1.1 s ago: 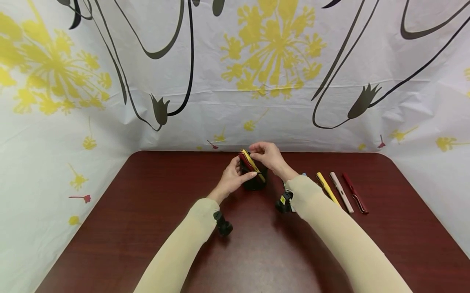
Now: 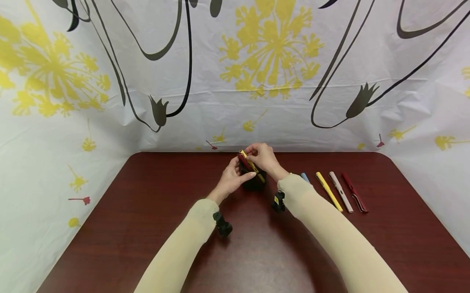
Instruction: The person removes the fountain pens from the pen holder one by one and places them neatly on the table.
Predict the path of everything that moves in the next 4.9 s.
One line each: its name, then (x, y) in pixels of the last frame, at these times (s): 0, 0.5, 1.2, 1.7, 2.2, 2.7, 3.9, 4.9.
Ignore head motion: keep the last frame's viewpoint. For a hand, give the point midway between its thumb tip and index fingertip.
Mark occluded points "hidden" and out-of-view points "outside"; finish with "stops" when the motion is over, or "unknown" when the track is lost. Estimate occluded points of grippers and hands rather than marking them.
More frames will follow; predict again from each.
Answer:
yellow fountain pen: (253, 166) (253, 166) (254, 167) (254, 166) (254, 166) (255, 162) (262, 150) (272, 143)
right hand: (250, 155) (249, 156) (250, 157) (250, 157) (251, 156) (255, 152) (268, 136) (283, 129)

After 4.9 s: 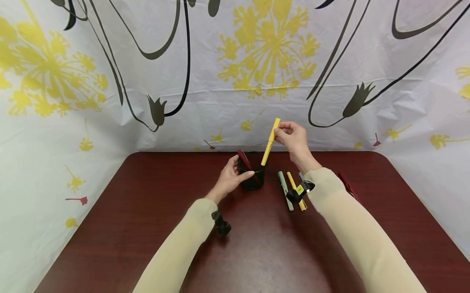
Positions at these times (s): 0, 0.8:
yellow fountain pen: (270, 142) (296, 142)
right hand: (280, 128) (306, 129)

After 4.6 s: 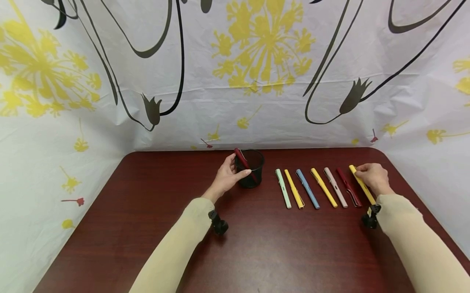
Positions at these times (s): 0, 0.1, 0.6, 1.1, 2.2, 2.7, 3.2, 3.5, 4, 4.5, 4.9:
right hand: (361, 172) (360, 173) (359, 173) (360, 170) (286, 141) (262, 143) (252, 147) (249, 149) (247, 153) (244, 155) (243, 156)

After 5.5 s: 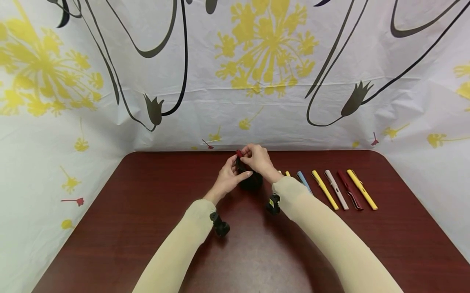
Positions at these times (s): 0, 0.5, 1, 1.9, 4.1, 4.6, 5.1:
dark red fountain pen: (245, 163) (245, 162) (249, 158) (266, 146) hidden hidden (384, 188)
right hand: (245, 157) (247, 155) (253, 149) (278, 132) unknown

